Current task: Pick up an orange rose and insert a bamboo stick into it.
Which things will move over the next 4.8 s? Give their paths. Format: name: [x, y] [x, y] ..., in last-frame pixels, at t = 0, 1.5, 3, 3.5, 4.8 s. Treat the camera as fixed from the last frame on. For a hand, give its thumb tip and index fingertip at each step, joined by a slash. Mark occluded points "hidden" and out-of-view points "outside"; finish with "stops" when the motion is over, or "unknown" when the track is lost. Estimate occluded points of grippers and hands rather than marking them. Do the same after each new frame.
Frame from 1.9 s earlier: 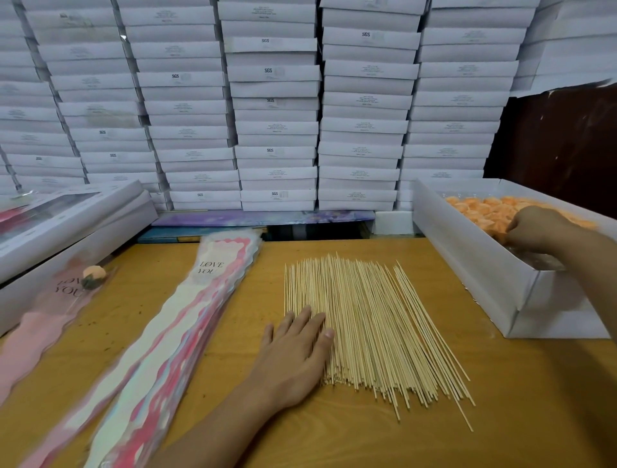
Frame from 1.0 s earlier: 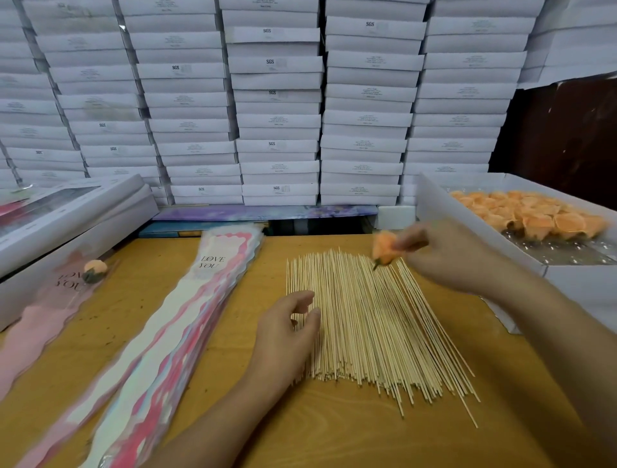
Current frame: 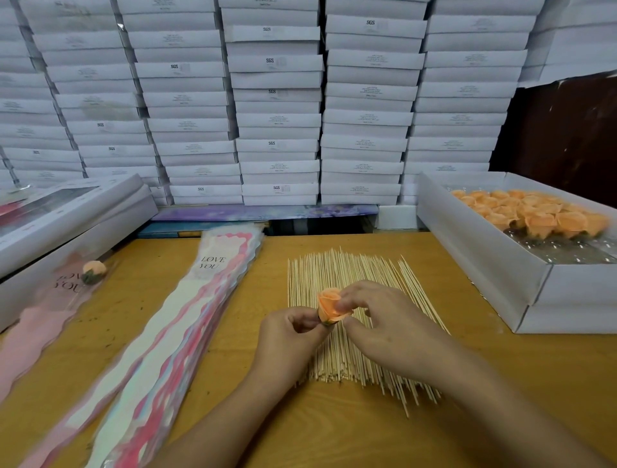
orange rose: [331, 306] [325, 292] [314, 298] [304, 294] [251, 272]
left hand: [334, 322]/[339, 325] [342, 323]/[340, 302] [324, 317]/[323, 304] [315, 308]/[322, 302] [263, 276]/[269, 272]
right hand: [341, 314]/[328, 299] [318, 302]/[329, 272] [394, 286]/[386, 285] [424, 319]/[435, 328] [399, 332]/[393, 336]

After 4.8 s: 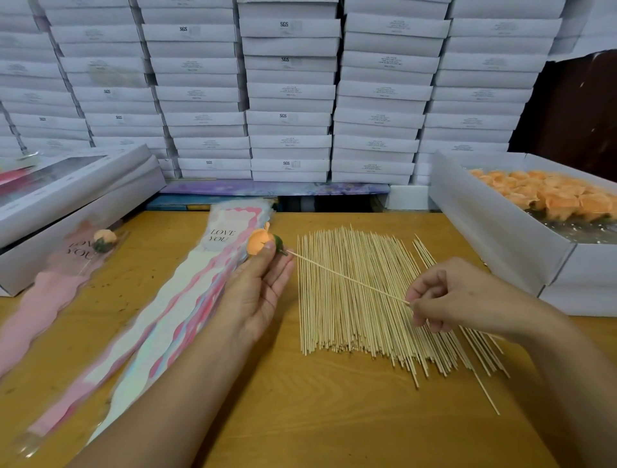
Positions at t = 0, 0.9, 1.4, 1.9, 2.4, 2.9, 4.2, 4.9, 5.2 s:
right hand: [412, 307]/[406, 309] [414, 308]/[406, 309] [411, 309]/[405, 312] [411, 306]/[405, 307] [413, 306]/[406, 308] [406, 306]/[401, 311] [383, 287]/[392, 295] [385, 289]/[388, 306] [388, 289]/[391, 312]

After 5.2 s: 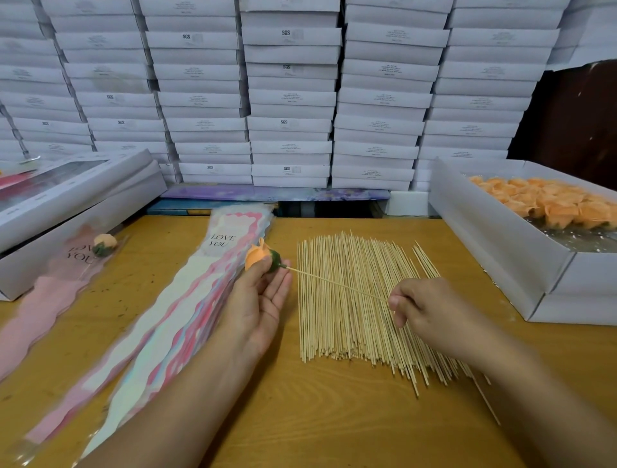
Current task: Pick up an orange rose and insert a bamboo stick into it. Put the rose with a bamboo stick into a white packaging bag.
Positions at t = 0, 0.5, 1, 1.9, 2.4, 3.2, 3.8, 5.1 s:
orange rose: [261, 258] [264, 252] [334, 182] [351, 173] [352, 174] [352, 176] [369, 171] [371, 166]
bamboo stick: [389, 301] [372, 334] [388, 298] [395, 291] [396, 290] [397, 294] [394, 289] [391, 287]
white LOVE YOU packaging bag: [179, 311] [179, 311] [179, 311] [179, 305] [175, 307] [181, 311] [301, 331] [366, 373]
left hand: [274, 260]/[280, 258] [275, 256]/[281, 254] [224, 250]/[219, 239] [196, 278]/[178, 279] [183, 278]/[177, 283] [201, 279]/[186, 281] [301, 290]/[298, 274] [360, 281]/[364, 296]
right hand: [388, 296]/[392, 319] [375, 341]/[371, 349] [388, 312]/[380, 309] [394, 301]/[385, 296] [394, 299]/[385, 295] [395, 299]/[386, 294] [391, 297]/[382, 288] [385, 296]/[374, 292]

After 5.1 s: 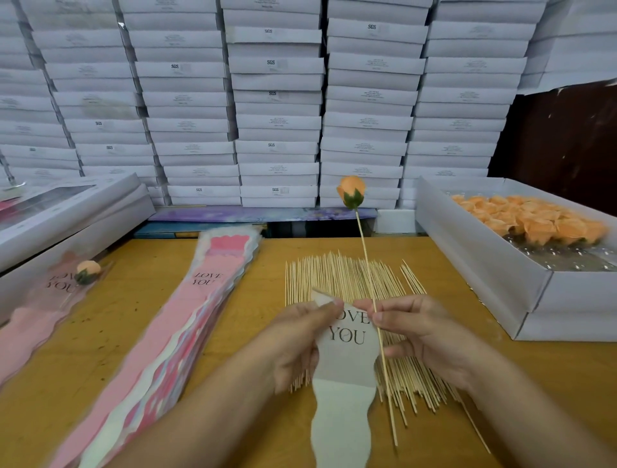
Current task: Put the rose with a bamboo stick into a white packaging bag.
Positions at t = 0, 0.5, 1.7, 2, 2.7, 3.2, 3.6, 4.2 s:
orange rose: [351, 191] [376, 191] [352, 182] [363, 181] [424, 90] [373, 130] [365, 160] [353, 168]
bamboo stick: [375, 311] [386, 304] [374, 306] [379, 301] [394, 213] [369, 249] [359, 280] [348, 293]
white LOVE YOU packaging bag: [343, 410] [342, 422] [341, 451] [332, 450] [330, 463] [331, 461] stops
left hand: [345, 306]/[350, 319] [343, 320]/[349, 322] [348, 333]/[353, 333] [353, 341]/[353, 338] [364, 360]/[359, 349] [362, 351]/[356, 342] [356, 338]/[353, 330] [352, 338]/[352, 328]
right hand: [370, 321]/[359, 317] [381, 310]/[371, 301] [367, 318]/[360, 312] [371, 311]/[368, 308] [388, 211]/[388, 208] [363, 244]/[362, 243] [353, 265]/[353, 265] [340, 290]/[339, 288]

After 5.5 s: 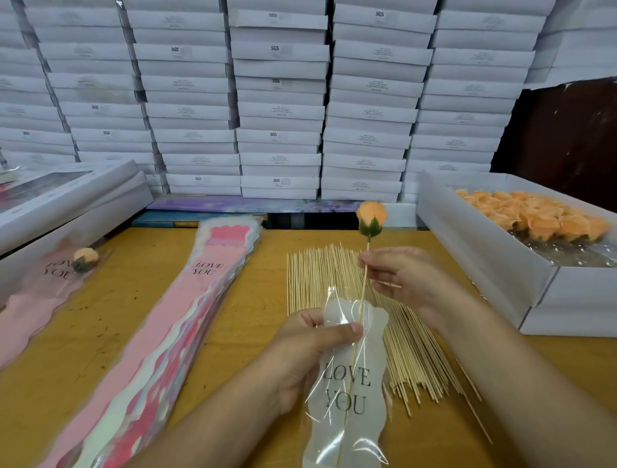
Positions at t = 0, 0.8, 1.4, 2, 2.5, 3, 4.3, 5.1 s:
orange rose: [371, 218] [355, 258] [349, 286] [330, 292] [331, 304] [334, 320] [361, 241] [388, 220]
bamboo stick: [355, 347] [344, 383] [341, 407] [329, 411] [330, 422] [330, 433] [356, 348] [369, 318]
white LOVE YOU packaging bag: [342, 447] [338, 446] [334, 446] [326, 447] [325, 448] [326, 449] [352, 368] [365, 333]
left hand: [366, 336]/[364, 327] [362, 329]/[354, 318] [361, 333]/[361, 325] [346, 310]/[337, 310] [346, 311]/[337, 302] [346, 310]/[338, 298] [352, 325]/[356, 325] [374, 368]/[375, 354]
right hand: [358, 258]/[356, 259] [347, 279]/[345, 288] [357, 272]/[344, 266] [338, 269]/[326, 268] [343, 261]/[326, 271] [340, 260]/[322, 266] [356, 294]/[348, 291] [374, 295]/[371, 277]

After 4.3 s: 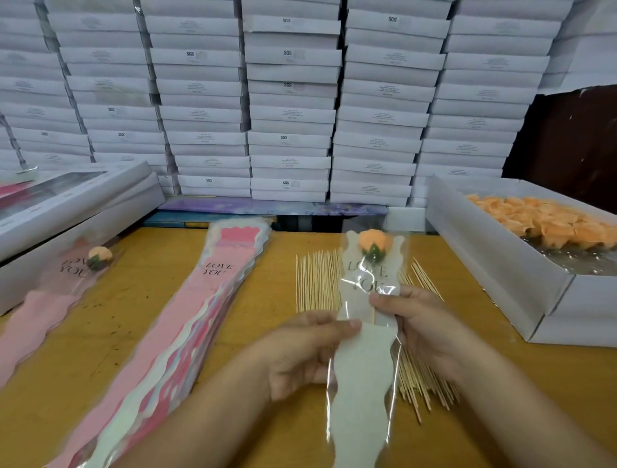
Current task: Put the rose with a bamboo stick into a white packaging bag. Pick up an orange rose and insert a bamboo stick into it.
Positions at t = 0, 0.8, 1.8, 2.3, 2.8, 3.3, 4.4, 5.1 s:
orange rose: [373, 245] [400, 225] hidden hidden [140, 242] stops
bamboo stick: [369, 352] [382, 323] hidden hidden hidden [86, 296] stops
white LOVE YOU packaging bag: [364, 371] [377, 337] hidden hidden [77, 307] stops
left hand: [363, 329]/[366, 329] [385, 373]/[385, 359] unknown
right hand: [367, 298]/[359, 295] [384, 299]/[382, 281] [424, 272]/[399, 275] [421, 278]/[401, 275] [417, 272]/[402, 272] [459, 220]/[444, 211] [494, 233]/[497, 226] [395, 258]/[395, 240]

